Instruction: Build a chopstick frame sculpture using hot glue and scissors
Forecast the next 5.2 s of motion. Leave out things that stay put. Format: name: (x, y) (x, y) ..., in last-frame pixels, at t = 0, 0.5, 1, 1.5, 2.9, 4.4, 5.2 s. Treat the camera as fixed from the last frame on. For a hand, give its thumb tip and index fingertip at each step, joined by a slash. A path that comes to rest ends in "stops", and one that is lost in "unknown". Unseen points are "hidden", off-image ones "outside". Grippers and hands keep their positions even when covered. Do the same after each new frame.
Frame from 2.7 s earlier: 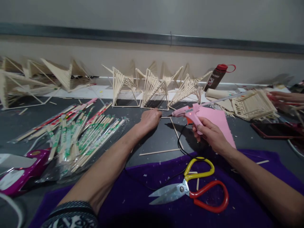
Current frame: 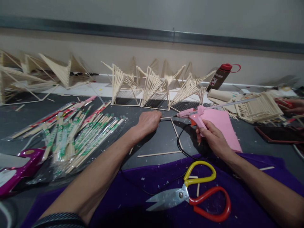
wooden chopstick piece: (160, 118) (160, 118) (160, 119) (160, 119) (159, 103) stops
left hand: (160, 118)/(159, 119) (160, 118)/(159, 119) (161, 118)/(159, 119) (161, 119)/(160, 119) (158, 97)/(158, 97) (156, 98)/(158, 99) (156, 100)/(158, 99)
right hand: (200, 128)/(196, 125) (200, 128)/(196, 124) (201, 128)/(196, 124) (201, 129)/(196, 124) (206, 134)/(201, 126) stops

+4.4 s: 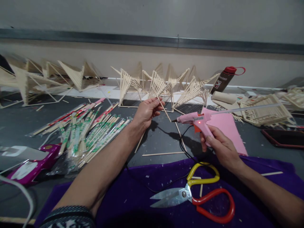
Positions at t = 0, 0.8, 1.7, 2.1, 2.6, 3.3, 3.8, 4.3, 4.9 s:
pink hot glue gun: (199, 120) (199, 119) (198, 121) (198, 121) (198, 121) (208, 116) (250, 119) (240, 132) (239, 133)
wooden chopstick piece: (161, 104) (162, 105) (162, 105) (162, 105) (162, 105) (161, 104) (165, 105) (164, 102) (163, 115)
left hand: (161, 100)/(162, 101) (161, 101)/(163, 101) (162, 102)/(164, 102) (162, 102)/(164, 102) (162, 102)/(164, 102) (162, 100)/(163, 100) (165, 99)/(166, 99) (165, 102)/(167, 101) (167, 117)/(167, 117)
right hand: (207, 136)/(201, 129) (208, 136)/(201, 129) (207, 137)/(201, 130) (206, 137)/(200, 130) (206, 137)/(200, 130) (215, 132)/(209, 125) (255, 132)/(251, 131) (246, 136)/(245, 133) (181, 135)/(180, 134)

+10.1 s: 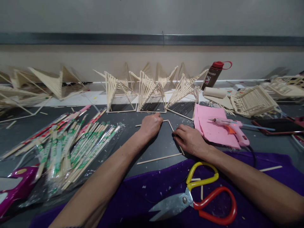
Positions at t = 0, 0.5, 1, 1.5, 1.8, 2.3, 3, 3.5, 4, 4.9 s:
wooden chopstick piece: (130, 157) (130, 157) (130, 157) (130, 157) (130, 157) (130, 157) (130, 157) (130, 157) (116, 161) (101, 205)
left hand: (159, 121)/(159, 124) (159, 122)/(159, 125) (160, 122)/(160, 125) (160, 122)/(159, 125) (160, 123)/(160, 125) (160, 123)/(159, 125) (162, 123)/(162, 123) (135, 120)/(138, 118) (135, 138)/(134, 138) (152, 149)/(156, 148)
right hand: (176, 137)/(174, 136) (176, 137)/(173, 136) (175, 136)/(173, 136) (175, 137)/(174, 137) (175, 136)/(174, 137) (176, 136)/(174, 137) (177, 135)/(174, 135) (184, 137)/(180, 137) (151, 127)/(150, 126) (159, 139)/(156, 135)

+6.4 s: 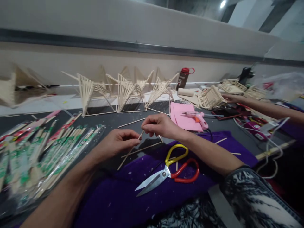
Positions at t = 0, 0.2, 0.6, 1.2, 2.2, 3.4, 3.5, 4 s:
pink hot glue gun: (198, 117) (198, 117) (199, 118) (211, 99) (177, 119) (174, 123) (174, 123) (182, 114)
wooden chopstick piece: (132, 149) (133, 148) (137, 144) (135, 149) (133, 149) (134, 150) (134, 150) (129, 149)
left hand: (140, 143)/(141, 143) (141, 144)/(139, 145) (144, 139)/(142, 139) (143, 143)/(141, 142) (139, 141)/(138, 141) (140, 144)/(140, 143) (140, 145)/(140, 144) (137, 142)/(135, 140)
right hand: (143, 129)/(143, 132) (162, 125)/(161, 127) (202, 121)/(204, 124) (213, 106)/(211, 107) (178, 132)/(172, 126) (174, 131)/(176, 134) (175, 130)/(177, 134) (184, 118)/(182, 121)

